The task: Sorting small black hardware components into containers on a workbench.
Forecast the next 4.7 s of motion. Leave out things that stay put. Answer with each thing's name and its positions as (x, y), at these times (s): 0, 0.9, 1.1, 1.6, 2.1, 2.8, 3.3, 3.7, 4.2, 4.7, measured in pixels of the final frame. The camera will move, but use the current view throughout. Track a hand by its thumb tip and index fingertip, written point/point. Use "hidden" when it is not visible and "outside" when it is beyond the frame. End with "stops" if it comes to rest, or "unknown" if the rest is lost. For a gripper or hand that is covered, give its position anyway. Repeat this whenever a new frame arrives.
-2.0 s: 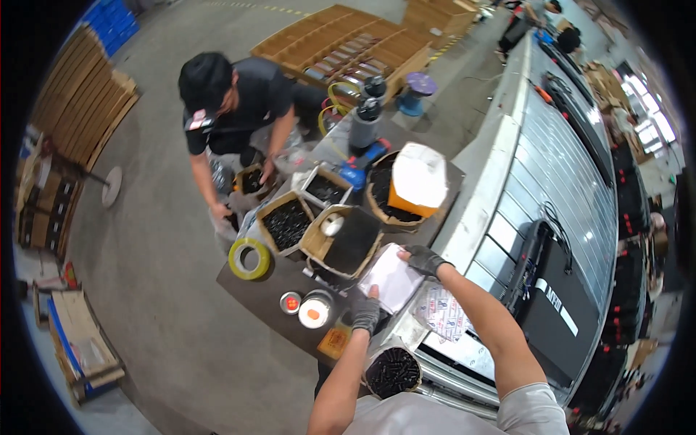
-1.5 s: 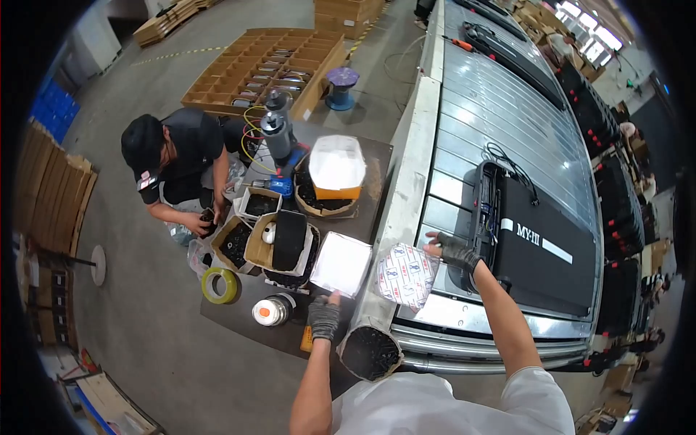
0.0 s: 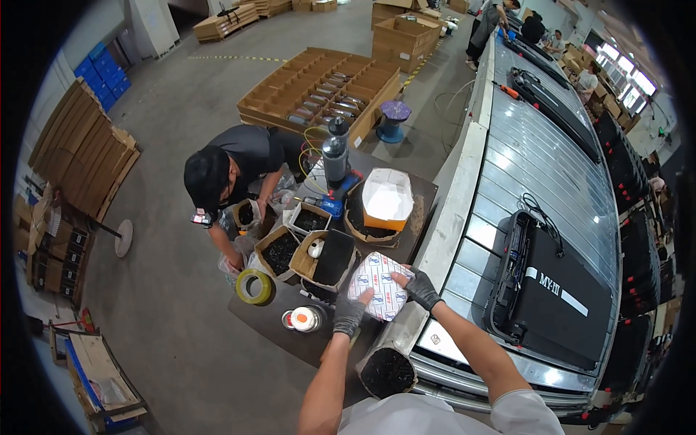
white box with red and blue print: (380, 286) (372, 273) stops
round carton full of black bolts: (387, 373) (387, 370) (387, 371) (393, 311) (385, 280) stops
empty orange and white box: (387, 199) (387, 199) (387, 199) (387, 199) (387, 199) (442, 148) (461, 153) (424, 178) stops
left hand: (374, 290)/(362, 282) (353, 364)/(358, 356) (358, 365)/(359, 357) (351, 312)/(362, 304) (348, 293)/(360, 290) (299, 385)/(304, 394) (295, 389)/(301, 398) (303, 389)/(310, 395) (307, 379)/(300, 375) (315, 335)/(291, 302)
right hand: (393, 274)/(399, 267) (401, 350)/(396, 342) (404, 349)/(397, 342) (402, 274)/(393, 278) (397, 240)/(399, 246) (453, 185)/(457, 183) (471, 186)/(475, 183) (445, 204)/(444, 199) (444, 241)/(443, 229) (363, 380)/(363, 367)

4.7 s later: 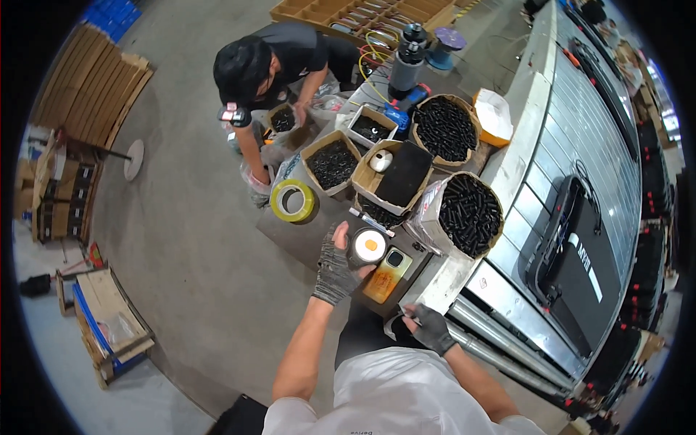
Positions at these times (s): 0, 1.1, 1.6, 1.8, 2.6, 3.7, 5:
black thermos bottle: (368, 247) (368, 247) (373, 246) (372, 246) (469, 293) (479, 282) (479, 282)
thermos cap with red sticker: hidden (318, 271) (390, 255) (392, 256) (488, 294) (504, 292) (504, 292)
yellow tape roll: (293, 201) (293, 201) (293, 201) (293, 201) (293, 201) (293, 201) (224, 283)
left hand: (366, 267)/(345, 226) (314, 280)/(305, 244) (362, 261)/(387, 232) (363, 260)/(390, 231) (447, 341)/(478, 307) (395, 302)/(390, 272) (231, 292)/(230, 291)
right hand: (407, 321)/(408, 307) (362, 260)/(376, 229) (355, 259)/(382, 225) (353, 255)/(377, 229) (449, 294)/(486, 282) (405, 329)/(424, 317) (348, 350)/(351, 344)

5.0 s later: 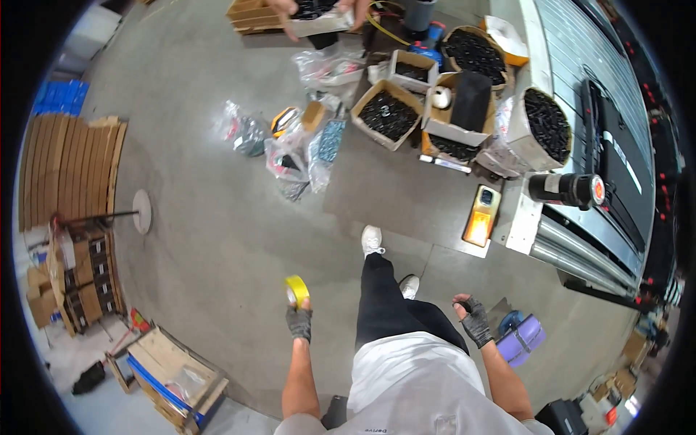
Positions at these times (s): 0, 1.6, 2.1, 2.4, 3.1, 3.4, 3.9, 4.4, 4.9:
yellow tape roll: (297, 291) (433, 295) (434, 203) (447, 214) (354, 177) (292, 152) (301, 166) (341, 111) (341, 111)
left hand: (306, 299)/(303, 298) (428, 324)/(430, 315) (434, 234)/(436, 221) (446, 243)/(448, 228) (353, 197)/(348, 190) (286, 158)/(280, 158) (293, 170)/(282, 167) (323, 148)/(316, 138) (322, 200)/(322, 196)
right hand: (456, 306)/(457, 298) (441, 305)/(444, 289) (465, 332)/(463, 327) (459, 316)/(453, 309) (400, 224)/(398, 200) (419, 256)/(415, 252) (411, 294)/(412, 294) (400, 329)/(402, 332) (415, 210)/(424, 205)

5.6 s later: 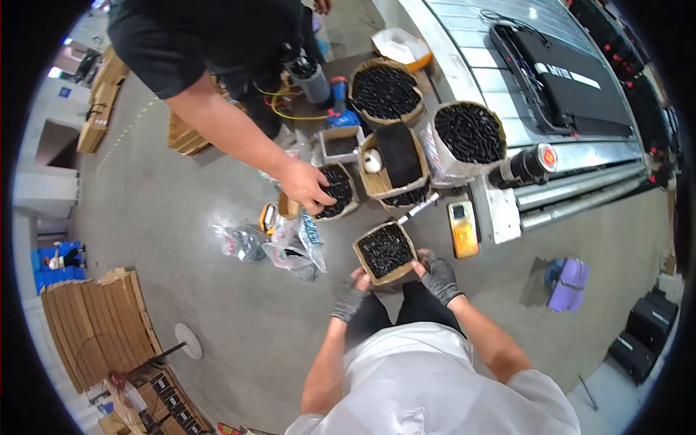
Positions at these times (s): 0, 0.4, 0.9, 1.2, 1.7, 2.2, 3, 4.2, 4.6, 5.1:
square brown box of small black washers: (386, 252) (385, 252) (385, 252) (386, 249) (418, 246) stops
small white box of flat washers: (341, 145) (341, 145) (341, 145) (341, 145) (341, 145) (337, 146) (328, 250) (354, 257) (329, 260) (306, 229)
left hand: (367, 278)/(365, 267) (337, 287)/(338, 281) (343, 286)/(342, 276) (377, 275)/(370, 249) (329, 188)/(327, 179) (322, 148)/(317, 146) (305, 260)/(308, 259) (339, 267)/(334, 252) (311, 268)/(312, 256) (287, 242)/(289, 231)
right hand: (417, 263)/(422, 253) (397, 265)/(393, 243) (382, 272)/(377, 248) (385, 269)/(380, 251) (407, 230)/(408, 217) (425, 293)/(426, 285) (312, 266)/(309, 252) (364, 258)/(362, 248) (377, 246)/(381, 236) (379, 278)/(377, 256)

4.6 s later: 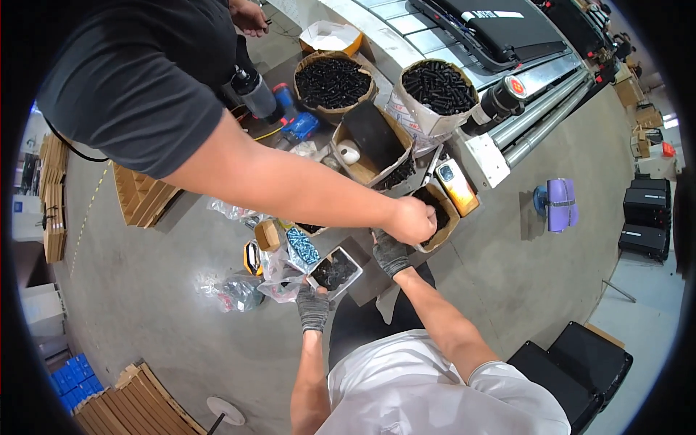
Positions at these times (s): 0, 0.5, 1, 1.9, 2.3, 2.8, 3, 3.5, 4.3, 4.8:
small white box of flat washers: (335, 272) (302, 247) (290, 147) (302, 150) stops
handful of black bolts: hidden hidden hidden hidden (300, 215) (347, 259) (361, 263) (363, 257) (368, 247) (368, 247)
single black bolt: hidden hidden hidden hidden hidden hidden hidden hidden (372, 266) (391, 259)
left hand: (321, 288)/(316, 276) (288, 270)/(285, 259) (270, 156)/(267, 156) (316, 226)/(313, 205) (311, 224)/(309, 215) (355, 255)/(350, 249) (368, 260)/(363, 256) (366, 260)/(361, 259) (371, 270)/(366, 267) (391, 263)/(387, 259)
right hand: (375, 238)/(375, 228) (394, 267)/(383, 247) (383, 249)/(374, 239) (413, 238)/(400, 210) (412, 226)/(402, 217) (418, 211)/(413, 204) (423, 207)/(413, 199) (408, 215)/(401, 212) (428, 225)/(418, 223) (426, 224)/(413, 213)

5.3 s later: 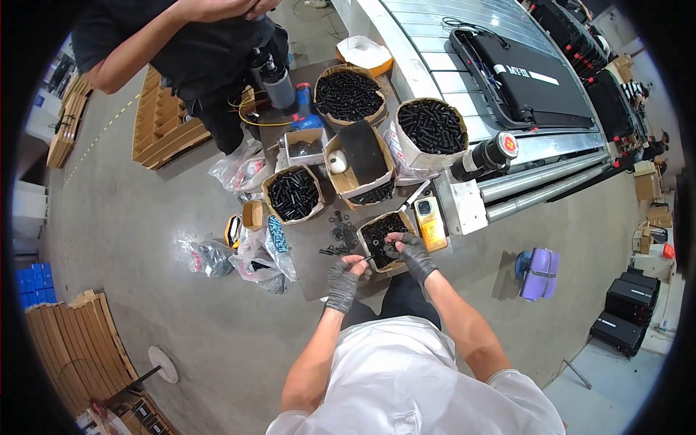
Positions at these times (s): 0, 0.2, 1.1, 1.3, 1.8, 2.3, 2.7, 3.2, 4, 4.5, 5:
single black bolt: (365, 259) (364, 261) (336, 268) (330, 270) (334, 259) (330, 258) (321, 259) (340, 281) (352, 274) (361, 266) (370, 253)
left hand: (363, 263)/(361, 259) (362, 265)/(360, 261) (335, 280)/(333, 276) (329, 273)/(326, 268) (336, 264)/(335, 257) (333, 261)/(332, 256) (321, 259)/(319, 254) (337, 283)/(337, 278) (348, 277)/(348, 272) (359, 267)/(358, 263) (367, 257)/(364, 252)
right hand: (395, 243)/(389, 235) (397, 242)/(391, 236) (371, 249)/(360, 231) (345, 244)/(331, 234) (338, 242)/(335, 236) (337, 235)/(333, 231) (389, 235)/(382, 221) (390, 239)/(382, 232) (395, 236)/(386, 227) (395, 231)/(384, 230) (401, 236)/(391, 229)

